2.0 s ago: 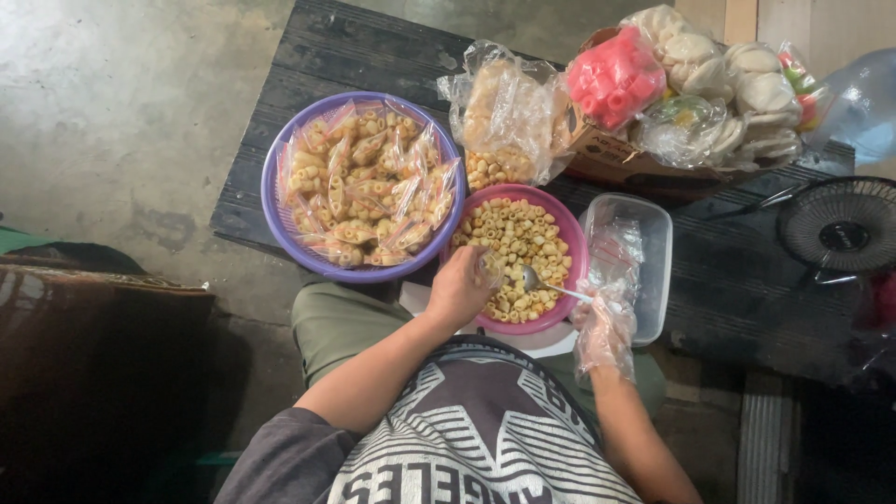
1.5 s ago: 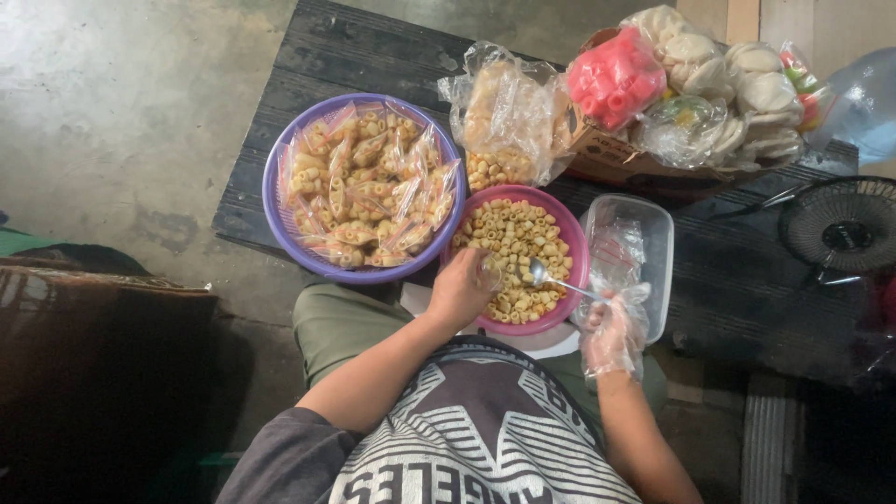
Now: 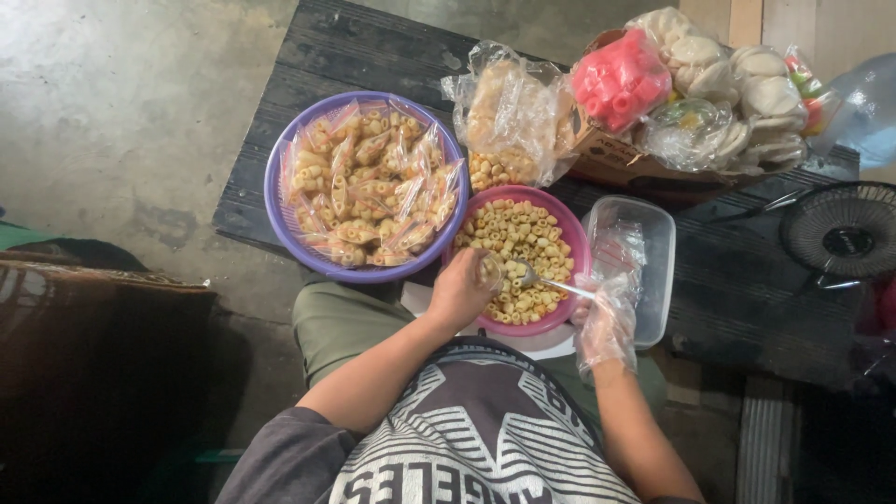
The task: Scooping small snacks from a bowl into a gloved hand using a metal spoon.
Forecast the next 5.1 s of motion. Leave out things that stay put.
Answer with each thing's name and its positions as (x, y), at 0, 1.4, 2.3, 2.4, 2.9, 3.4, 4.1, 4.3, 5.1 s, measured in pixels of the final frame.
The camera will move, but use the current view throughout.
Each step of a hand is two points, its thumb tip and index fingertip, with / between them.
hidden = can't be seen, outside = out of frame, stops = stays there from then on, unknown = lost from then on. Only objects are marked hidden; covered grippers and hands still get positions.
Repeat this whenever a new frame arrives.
metal spoon: (550, 283) (550, 263) (548, 284) (549, 284) (569, 275) (525, 290) (551, 293) (562, 289) (554, 268)
right hand: (598, 286)/(587, 281) (594, 283)/(587, 272) (594, 287)/(579, 280) (598, 284)/(583, 280) (637, 286)/(622, 283) (560, 313)/(562, 298) (601, 293)/(590, 291) (613, 294)/(600, 295) (588, 300)/(600, 287)

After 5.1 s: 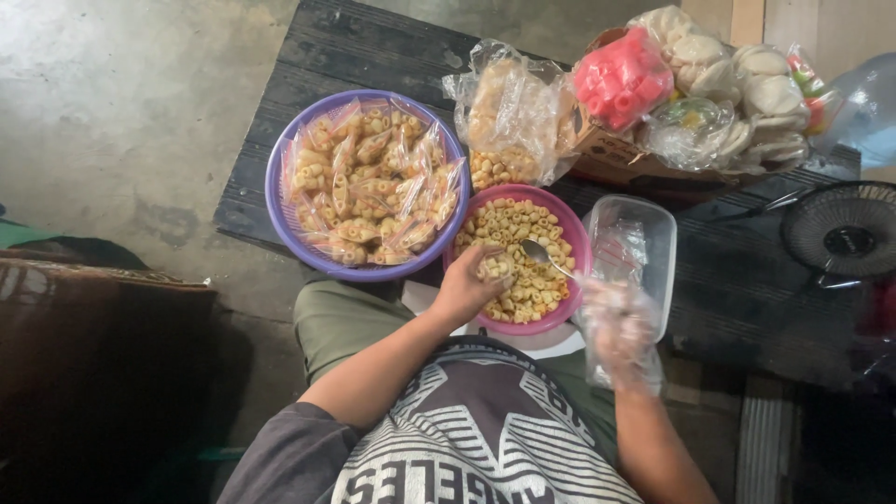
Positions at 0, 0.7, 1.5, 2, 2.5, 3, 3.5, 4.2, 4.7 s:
metal spoon: (556, 266) (521, 283) stops
small clear snack bag: (494, 267) (497, 266) (519, 280) (515, 288) (517, 289) (514, 290) (518, 308) (508, 314) (408, 239)
left hand: (511, 285)/(501, 247) (510, 296)/(508, 252) (519, 312)/(522, 275) (515, 310)/(518, 280) (514, 310)/(516, 281) (526, 298)/(527, 284) (520, 301)/(519, 293) (512, 298)/(502, 291) (392, 228)/(389, 222)
right hand: (589, 297)/(602, 285) (523, 324)/(531, 297) (544, 287)/(544, 274) (541, 301)/(543, 291) (530, 303)/(534, 308) (540, 305)/(545, 311) (529, 302)/(531, 277) (512, 303)/(513, 285) (567, 288)/(564, 281)

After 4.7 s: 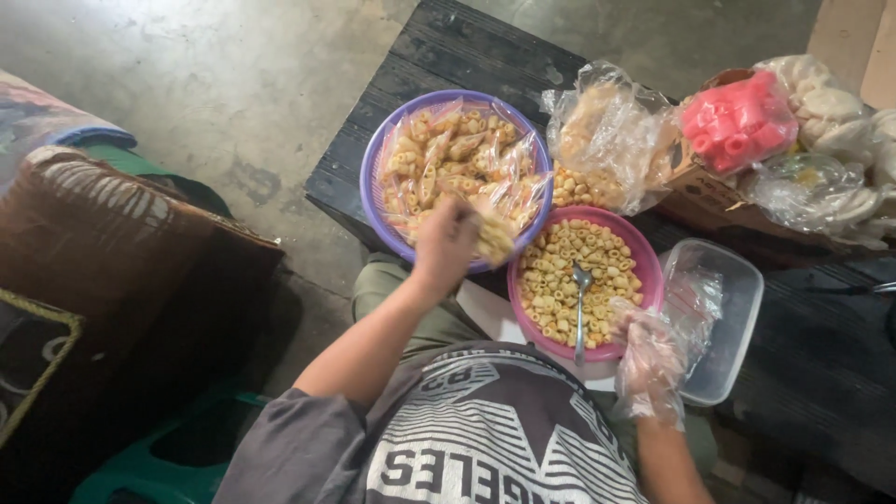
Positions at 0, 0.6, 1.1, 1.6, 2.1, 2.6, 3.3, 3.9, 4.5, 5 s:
small clear snack bag: (489, 237) (358, 160) (374, 154) (369, 163) (390, 155) stops
small clear snack bag: hidden hidden hidden hidden hidden hidden hidden (695, 329) (613, 315) (611, 296)
left hand: (474, 224)/(473, 217) (341, 166)/(339, 185) (375, 179)/(370, 177) (356, 178)/(353, 175) (369, 159)/(375, 154) (394, 137)/(383, 140) (541, 252)/(541, 220) (554, 303)/(559, 285) (599, 313)/(593, 298) (591, 299)/(590, 290)
right hand: (632, 321)/(631, 313) (624, 328)/(624, 320) (620, 328)/(621, 318) (612, 324)/(613, 317) (608, 331)/(611, 322) (618, 330)/(617, 324) (697, 319)/(709, 317) (690, 326)/(704, 312) (625, 321)/(629, 307) (614, 313)/(623, 303)

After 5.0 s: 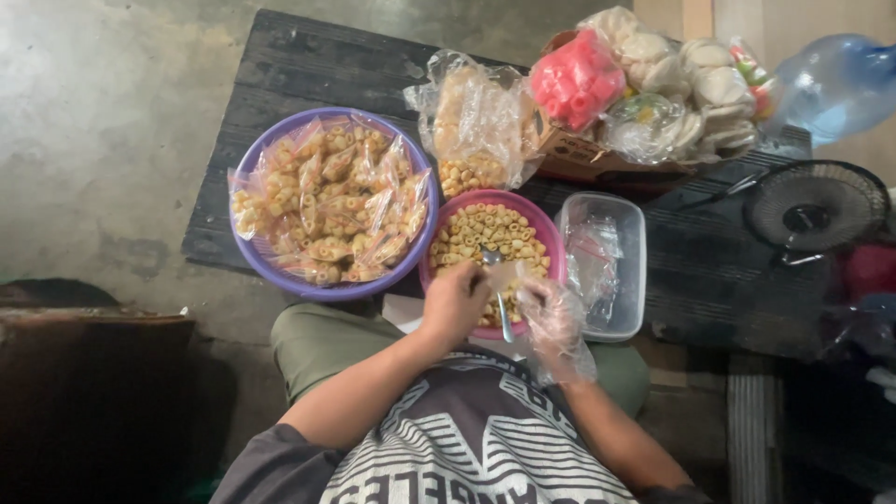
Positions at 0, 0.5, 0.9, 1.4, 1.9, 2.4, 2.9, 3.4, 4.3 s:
small clear snack bag: (504, 279) (505, 284) (507, 283) (497, 289) (492, 286) (490, 287) stops
left hand: (487, 287)/(486, 278) (500, 290)/(501, 282) (502, 293)/(507, 291) (494, 304)/(501, 295) (491, 303)/(497, 302) (493, 308)/(495, 305) (496, 310)/(494, 308) (496, 311)/(491, 308) (492, 314)/(487, 310)
right hand: (510, 294)/(515, 282) (504, 288)/(516, 282) (514, 303)/(512, 300) (522, 312)/(513, 301) (520, 311)/(506, 288) (515, 309)/(501, 288) (510, 315)/(502, 300) (501, 311)/(509, 301) (492, 311)/(490, 291)

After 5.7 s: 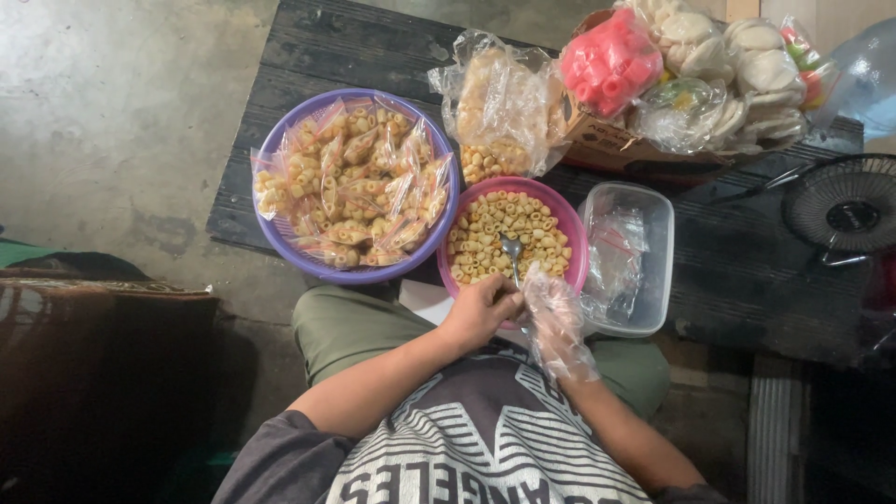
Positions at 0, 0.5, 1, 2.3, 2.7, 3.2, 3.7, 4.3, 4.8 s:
small clear snack bag: (522, 294) (520, 296) (517, 283) (506, 279) (510, 287) (524, 296) (514, 299) stops
left hand: (520, 299)/(517, 295) (513, 301)/(512, 298) (515, 302)/(507, 299) (497, 278)/(493, 283) (506, 288)/(494, 296) (512, 306)/(520, 276) (510, 300)/(519, 285) (511, 308)/(511, 295) (526, 319)/(519, 291)
right hand: (525, 280)/(526, 285) (516, 285)/(513, 296) (514, 285)/(519, 278) (511, 297)/(509, 288) (500, 302)/(499, 299) (522, 289)/(524, 292) (497, 315)/(509, 314) (505, 331)/(515, 331) (500, 323)/(500, 304)

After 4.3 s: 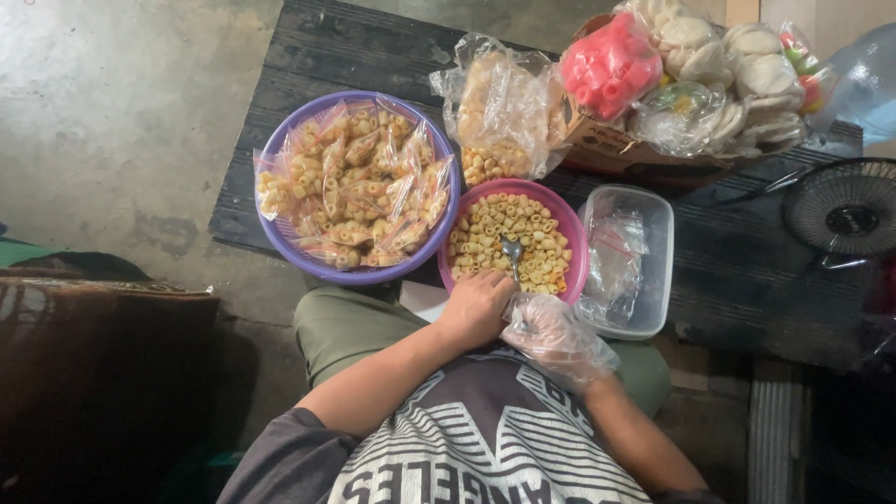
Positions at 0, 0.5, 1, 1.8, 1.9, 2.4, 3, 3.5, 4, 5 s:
metal spoon: (517, 273) (517, 273) (517, 273) (500, 282) (505, 277) (539, 273) (540, 283) (549, 281) (545, 286) (546, 287)
small clear snack bag: (514, 302) (516, 299) (492, 279) (482, 274) (478, 271) (480, 274) (478, 273) (495, 276) stops
left hand: (511, 310)/(511, 296) (525, 320)/(519, 293) (504, 296)/(489, 262) (495, 286)/(481, 255) (495, 284)/(479, 254) (495, 288)/(479, 253) (493, 286)/(476, 255) (497, 289)/(486, 263) (490, 298)/(486, 270) (494, 298)/(486, 275)
right hand: (505, 332)/(515, 332) (500, 324)/(500, 305) (530, 308)/(522, 296) (516, 321)/(508, 308) (523, 307)/(509, 293) (594, 262)/(578, 278) (581, 284)/(581, 276) (612, 280)/(595, 275) (602, 272)/(583, 268) (595, 285)/(586, 284)

